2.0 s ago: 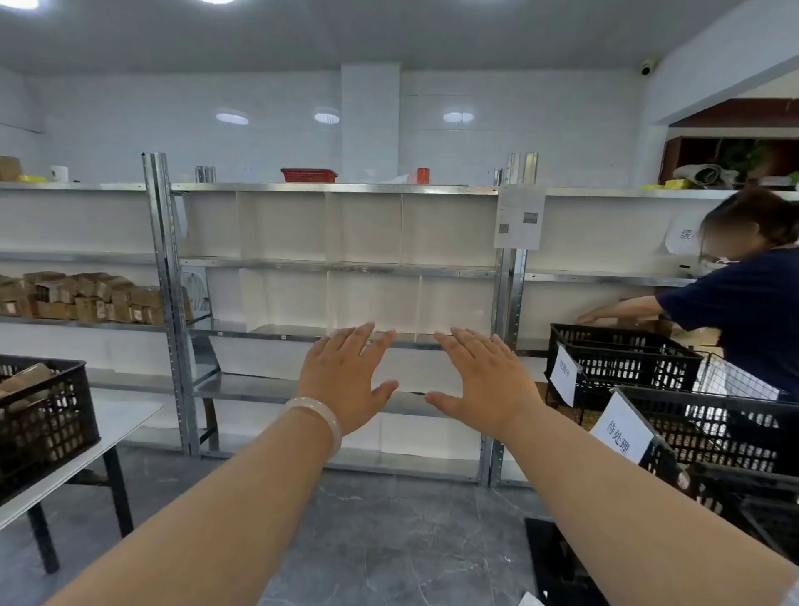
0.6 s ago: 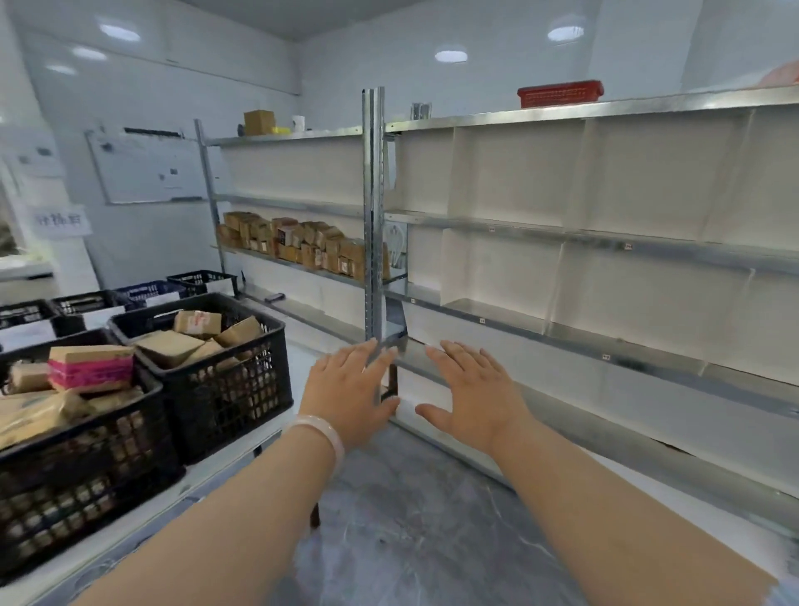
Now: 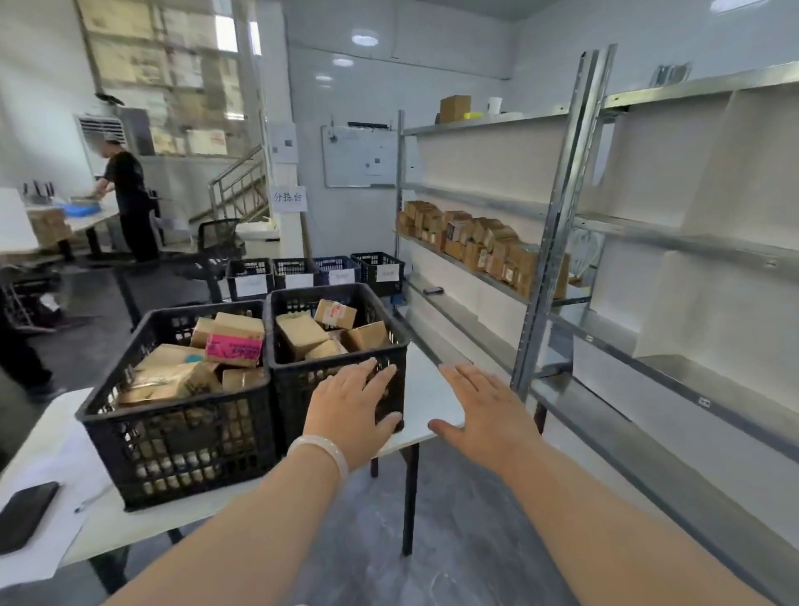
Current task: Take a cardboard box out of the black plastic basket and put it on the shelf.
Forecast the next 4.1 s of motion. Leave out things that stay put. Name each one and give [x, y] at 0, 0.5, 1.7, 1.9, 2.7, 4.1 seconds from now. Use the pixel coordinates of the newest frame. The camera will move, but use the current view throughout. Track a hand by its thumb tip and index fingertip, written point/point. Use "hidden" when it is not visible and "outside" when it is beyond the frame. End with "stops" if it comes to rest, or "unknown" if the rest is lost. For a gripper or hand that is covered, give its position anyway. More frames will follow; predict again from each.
cardboard box marked 1-4 and 3753: [301, 332] [301, 332] [300, 323] [300, 309] [308, 274] [346, 282]
left hand: [399, 407]/[390, 358] [328, 338]/[323, 316] [308, 327]/[288, 322] [305, 304]/[284, 304] [299, 287]/[292, 282] [341, 280]/[338, 269]
right hand: [429, 415]/[442, 358] [350, 338]/[354, 307] [319, 321]/[315, 317] [322, 301]/[313, 296] [322, 278]/[319, 263] [357, 259]/[365, 244]

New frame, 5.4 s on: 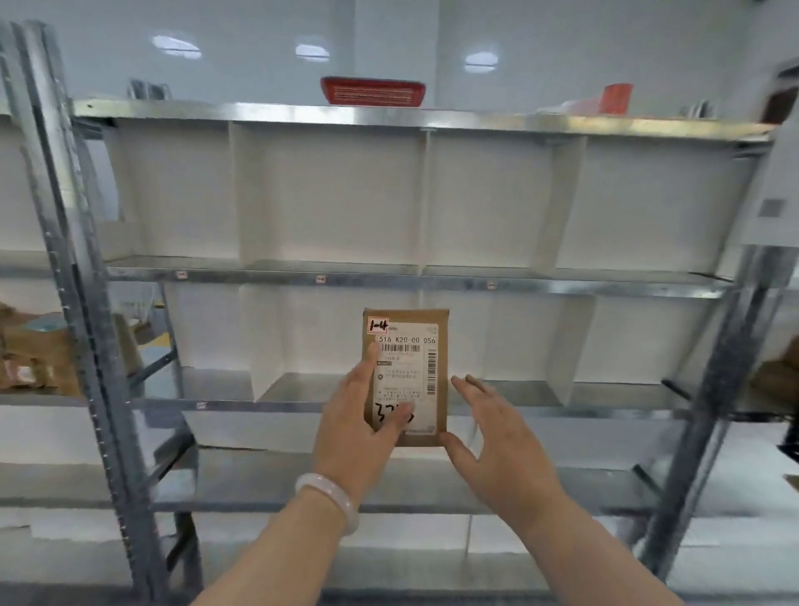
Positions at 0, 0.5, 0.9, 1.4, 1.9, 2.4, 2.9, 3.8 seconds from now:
cardboard box marked 1-4 and 3753: [406, 376] [606, 331] [612, 288] [603, 260] [582, 256] [574, 254] [574, 254] hidden
left hand: [409, 405]/[375, 344] [622, 346]/[603, 294] [618, 296]/[607, 255] [610, 266]/[601, 232] [596, 266]/[593, 232] [597, 263]/[588, 237] [493, 325]/[479, 299] outside
right hand: [439, 431]/[457, 370] [649, 378]/[662, 332] [634, 322]/[647, 286] [621, 289]/[632, 260] [621, 282]/[625, 258] [614, 278]/[615, 258] [518, 325]/[506, 296] outside

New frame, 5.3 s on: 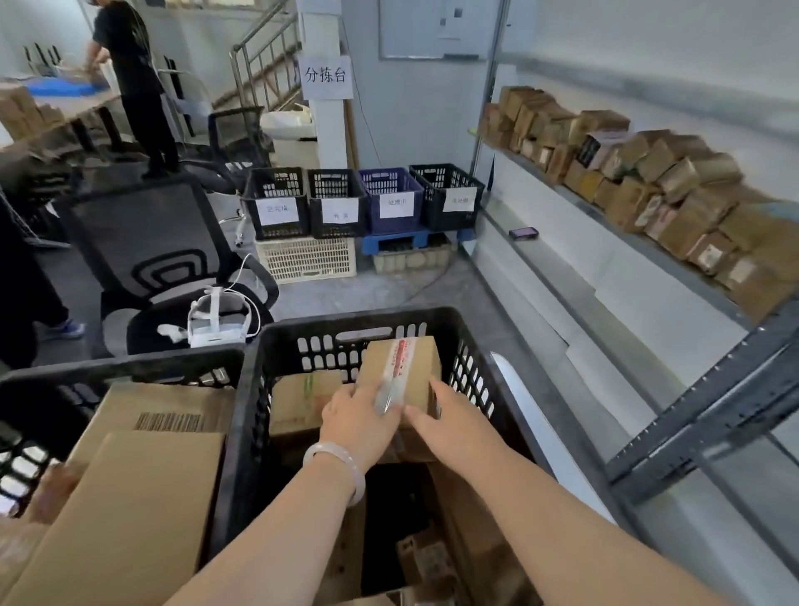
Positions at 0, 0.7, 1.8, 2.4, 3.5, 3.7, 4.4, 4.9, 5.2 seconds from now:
cardboard box with red-printed tape, marked 2-4: [399, 377] [415, 389] [444, 437] [449, 459] hidden hidden hidden hidden hidden
left hand: [394, 395]/[378, 374] [375, 386]/[388, 376] [398, 405]/[315, 325] [413, 390]/[409, 356] unknown
right hand: [405, 403]/[424, 367] [450, 378]/[452, 345] [473, 383]/[510, 311] [485, 370]/[517, 301] unknown

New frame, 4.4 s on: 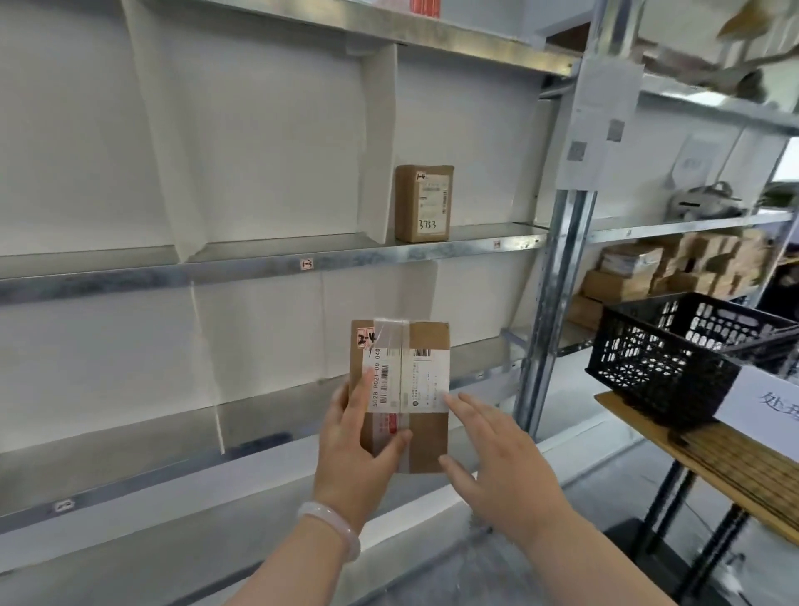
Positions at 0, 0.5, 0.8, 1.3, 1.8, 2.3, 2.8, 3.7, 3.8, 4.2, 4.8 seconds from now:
cardboard box with red-printed tape, marked 2-4: [399, 395] [466, 325] [493, 317] [473, 305] [458, 318] [448, 333] [451, 326] hidden hidden hidden hidden
left hand: [406, 430]/[366, 368] [466, 355]/[447, 307] [491, 345]/[475, 304] [472, 330]/[451, 303] [457, 345]/[432, 326] [453, 363]/[426, 351] [461, 375]/[431, 353] outside outside unknown
right hand: [439, 456]/[448, 389] [492, 364]/[502, 323] [515, 343]/[519, 315] [498, 333]/[494, 311] [482, 347]/[474, 333] [479, 359]/[471, 343] [479, 363]/[468, 348] outside outside unknown

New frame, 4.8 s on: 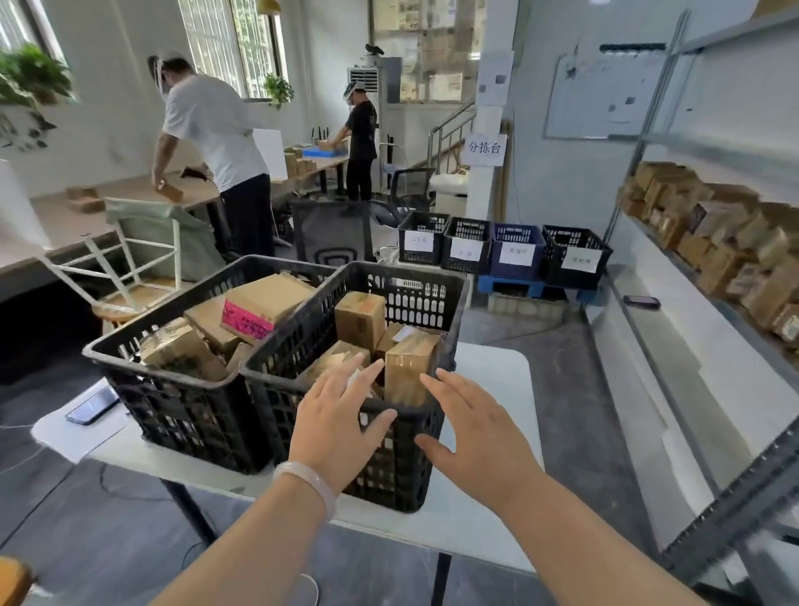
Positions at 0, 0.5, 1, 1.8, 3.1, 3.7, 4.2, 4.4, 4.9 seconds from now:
small cardboard box marked 2-1: [335, 365] [341, 371] [337, 317] [376, 271] outside outside outside outside outside
left hand: [391, 411]/[378, 363] [350, 373]/[348, 344] [325, 309]/[322, 297] [365, 291]/[356, 254] outside outside outside outside outside
right hand: [418, 433]/[424, 373] [366, 343]/[379, 308] [365, 319]/[384, 288] [393, 289]/[415, 265] outside outside outside outside outside

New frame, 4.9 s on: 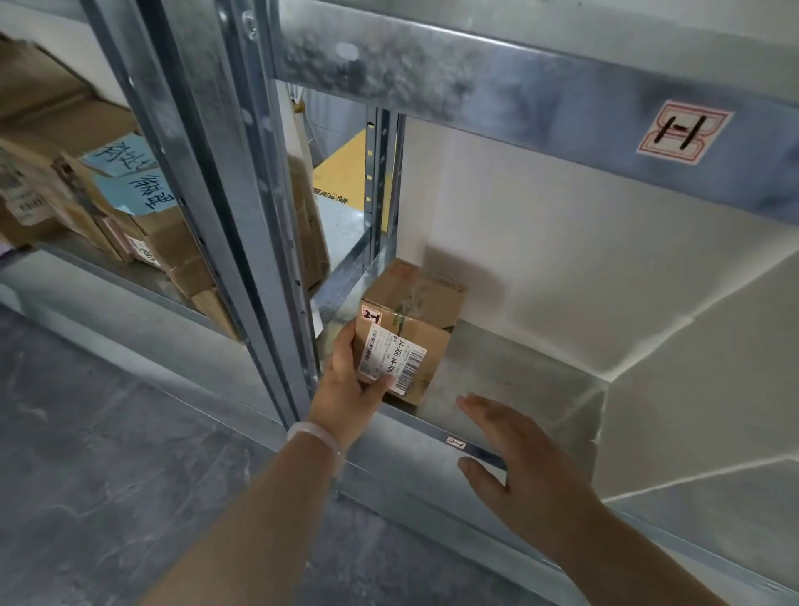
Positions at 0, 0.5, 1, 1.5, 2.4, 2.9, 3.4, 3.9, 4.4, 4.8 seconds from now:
left hand: [385, 379]/[361, 327] [381, 432]/[330, 366] outside unknown
right hand: [460, 458]/[458, 397] [456, 516]/[453, 428] unknown

